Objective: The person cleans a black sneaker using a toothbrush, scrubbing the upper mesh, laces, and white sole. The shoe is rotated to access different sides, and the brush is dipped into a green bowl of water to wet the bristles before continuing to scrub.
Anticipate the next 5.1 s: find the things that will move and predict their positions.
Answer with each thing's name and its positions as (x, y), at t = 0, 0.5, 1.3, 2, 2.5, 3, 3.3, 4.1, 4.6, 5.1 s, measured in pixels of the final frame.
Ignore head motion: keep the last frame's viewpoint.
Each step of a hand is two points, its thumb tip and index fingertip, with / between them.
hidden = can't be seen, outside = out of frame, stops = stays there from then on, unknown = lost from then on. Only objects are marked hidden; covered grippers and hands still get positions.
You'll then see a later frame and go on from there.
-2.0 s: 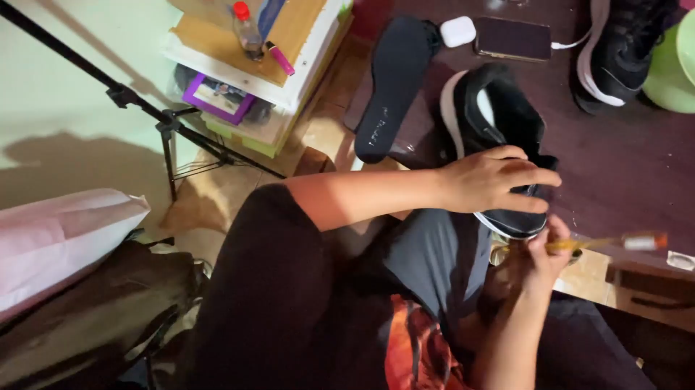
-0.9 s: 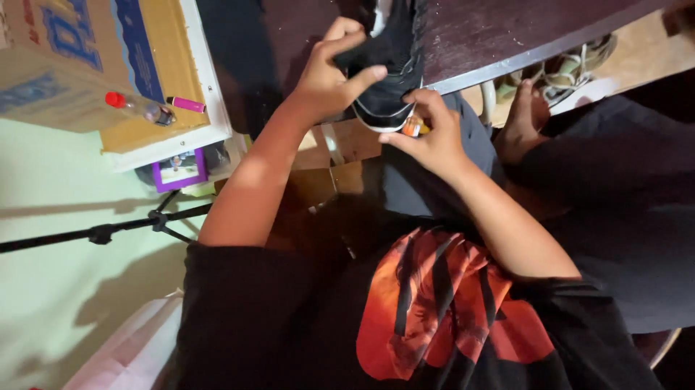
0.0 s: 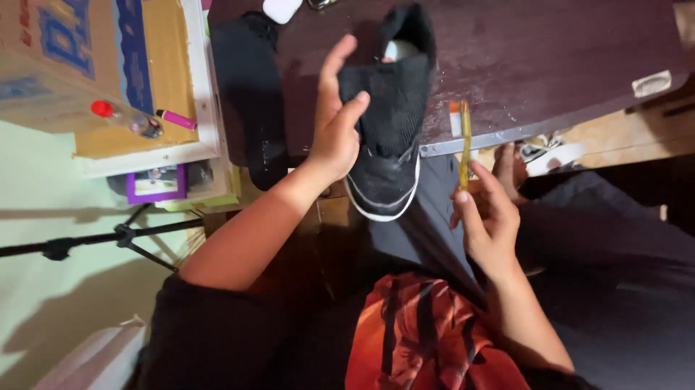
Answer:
black sneaker with white sole: (391, 110) (396, 121) (404, 119) (403, 122) (394, 126) (390, 127) (394, 119) (417, 133) (411, 122) (412, 128)
yellow toothbrush: (465, 160) (434, 177) (456, 157) (465, 144) (451, 201) (486, 190) (502, 178) (471, 151) (472, 155) (477, 162)
left hand: (367, 98)/(348, 46) (403, 133)/(393, 110) (401, 126)/(400, 109) (409, 134)/(409, 108) (403, 153)/(429, 135) (414, 172)/(429, 154) (419, 137)/(427, 108) (411, 132)/(415, 110) (419, 143)/(424, 111) (413, 179)/(418, 123)
right hand: (463, 195)/(473, 165) (436, 197)/(441, 174) (463, 174)/(462, 157) (471, 167)/(464, 147) (482, 225)/(464, 206) (526, 197)/(500, 183) (526, 185)/(506, 177) (503, 138)/(514, 147) (496, 158)/(478, 151) (501, 158)/(479, 156)

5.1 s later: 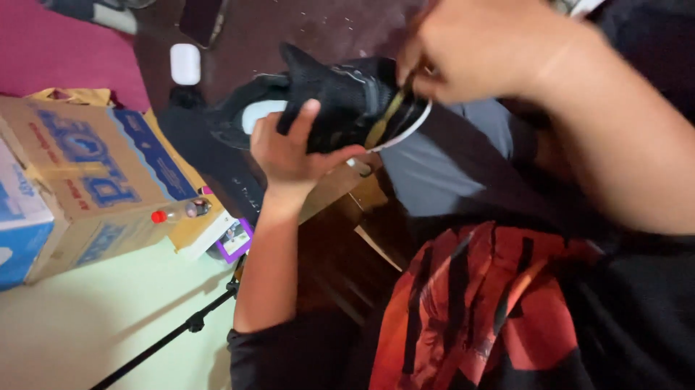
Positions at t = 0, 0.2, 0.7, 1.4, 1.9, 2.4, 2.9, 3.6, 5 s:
black sneaker with white sole: (320, 106) (321, 107) (304, 98) (314, 98) (315, 87) (330, 81) (320, 66) (311, 50) (336, 67)
yellow toothbrush: (402, 97) (412, 79) (420, 162) (390, 130) (389, 111) (409, 79) (377, 106) (381, 64) (389, 79)
left hand: (364, 148)/(313, 103) (362, 152)/(320, 106) (304, 142)/(293, 96) (350, 145)/(299, 101) (350, 147)/(252, 78) (374, 181)/(277, 96) (327, 140)/(259, 89) (331, 140)/(282, 89) (322, 119)/(308, 131)
right hand: (421, 78)/(403, 89) (423, 79)/(426, 76) (425, 140)/(415, 152) (406, 118)/(398, 126) (400, 94)/(390, 105) (423, 62)/(409, 78) (398, 91)/(388, 95) (400, 64)/(380, 61) (412, 66)/(390, 71)

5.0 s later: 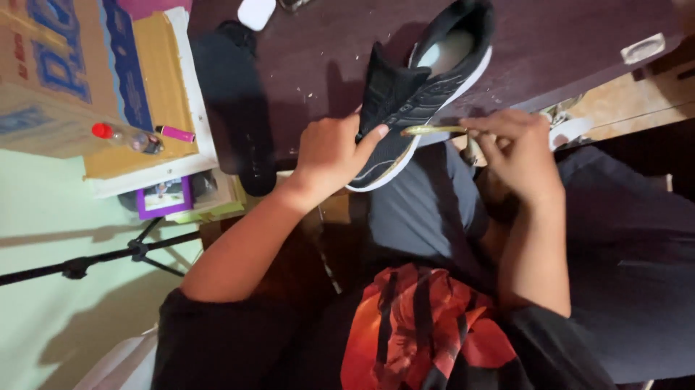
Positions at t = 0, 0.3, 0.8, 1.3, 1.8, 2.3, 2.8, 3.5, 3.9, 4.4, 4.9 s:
black sneaker with white sole: (415, 97) (414, 97) (414, 99) (414, 98) (411, 96) (413, 98) (416, 98) (424, 107) (435, 96) (447, 95) (444, 96)
yellow toothbrush: (456, 130) (470, 192) (581, 148) hidden hidden hidden hidden (540, 144) (447, 191) (457, 161) (445, 180)
left hand: (382, 129)/(355, 132) (381, 128)/(356, 137) (389, 133)/(353, 139) (384, 138)/(363, 127) (383, 136)/(360, 128) (385, 141)/(358, 134) (394, 138)/(362, 131) (394, 215)/(373, 101) (394, 197)/(381, 118) (407, 195)/(375, 111) (404, 183)/(413, 169)
right hand: (478, 130)/(462, 125) (481, 194)/(473, 186) (561, 130)/(540, 139) (480, 136)/(480, 139) (478, 132)/(481, 142) (485, 137)/(489, 143) (493, 136)/(491, 138) (525, 151)/(545, 150) (451, 208)/(453, 190) (468, 184)/(462, 177) (449, 200)/(449, 187)

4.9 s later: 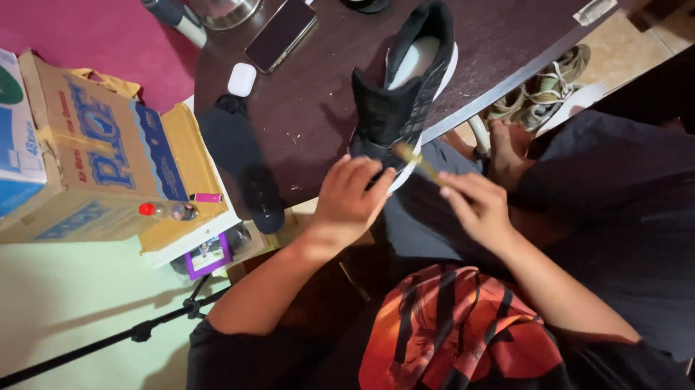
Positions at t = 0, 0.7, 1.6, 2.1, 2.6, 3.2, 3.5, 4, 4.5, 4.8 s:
yellow toothbrush: (433, 173) (424, 189) (439, 164) (431, 177) (443, 179) (434, 182) (449, 161) (456, 160) (460, 161) (486, 163)
left hand: (392, 185)/(394, 170) (396, 193)/(377, 171) (397, 193)/(384, 180) (398, 189)/(386, 180) (392, 199)/(367, 146) (394, 198)/(363, 140) (405, 199)/(376, 149) (405, 201)/(386, 164) (403, 202)/(381, 174) (392, 202)/(371, 170)
right hand: (443, 190)/(438, 178) (436, 200)/(427, 198) (452, 180)/(446, 183) (439, 190)/(436, 194) (452, 188)/(451, 182) (439, 188)/(440, 187) (456, 168)/(452, 162) (466, 166)/(460, 157) (468, 170)/(466, 161) (498, 174)/(489, 157)

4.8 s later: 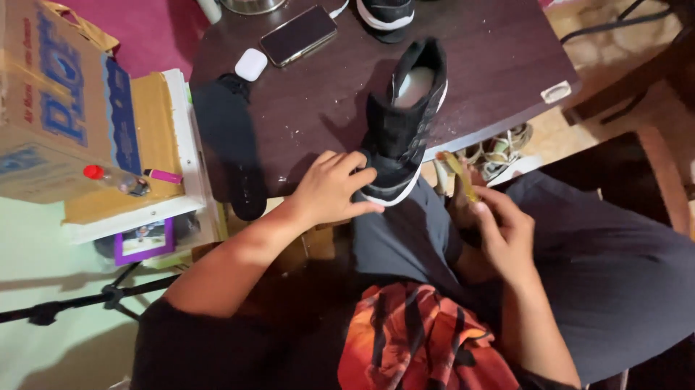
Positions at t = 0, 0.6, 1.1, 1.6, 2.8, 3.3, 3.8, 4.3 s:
black sneaker with white sole: (404, 124) (398, 130) (398, 131) (404, 136) (386, 168) (390, 164) (395, 166) (397, 173)
yellow toothbrush: (469, 192) outside outside (519, 101) (435, 179) (430, 196) (427, 205) (429, 204)
left hand: (383, 210)/(369, 177) (386, 219)/(377, 185) (379, 201)/(373, 178) (382, 164)/(362, 112) (374, 157)/(370, 130) (373, 154)/(381, 144) (375, 157)/(383, 145) (377, 165)/(385, 153)
right hand: (478, 203)/(473, 187) outside outside (542, 114)/(522, 108) (465, 190)/(443, 187) (456, 200)/(432, 192) (468, 211)/(432, 195) (473, 201)/(435, 192)

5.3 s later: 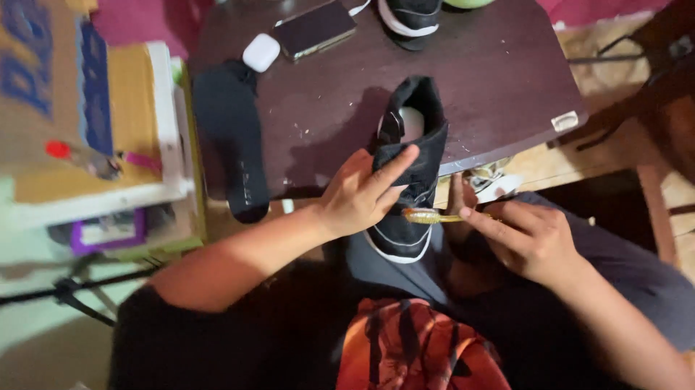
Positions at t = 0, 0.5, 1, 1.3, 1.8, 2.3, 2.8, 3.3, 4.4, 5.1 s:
black sneaker with white sole: (408, 168) (383, 168) (383, 161) (390, 164) (402, 172) (394, 173) (405, 173) (419, 183) (412, 181) (410, 185)
yellow toothbrush: (456, 218) (451, 217) (440, 210) (465, 182) (458, 185) (435, 206) (433, 209) (440, 215) (458, 206) (480, 191)
left hand: (400, 182)/(410, 155) (398, 216)/(435, 152) (413, 213)/(419, 151) (409, 213)/(423, 144) (410, 210)/(405, 145) (386, 203)/(373, 143) (405, 211)/(402, 155) (410, 190)/(414, 162) (402, 195)/(385, 196) (396, 205)/(392, 195)
right hand: (484, 223)/(465, 212) (475, 223)/(454, 213) (470, 217)/(444, 205) (506, 198)/(471, 182) (484, 200)/(471, 178) (470, 209)/(447, 197) (476, 223)/(447, 204) (478, 221)/(449, 207) (455, 215)/(456, 205) (475, 195)/(493, 186)

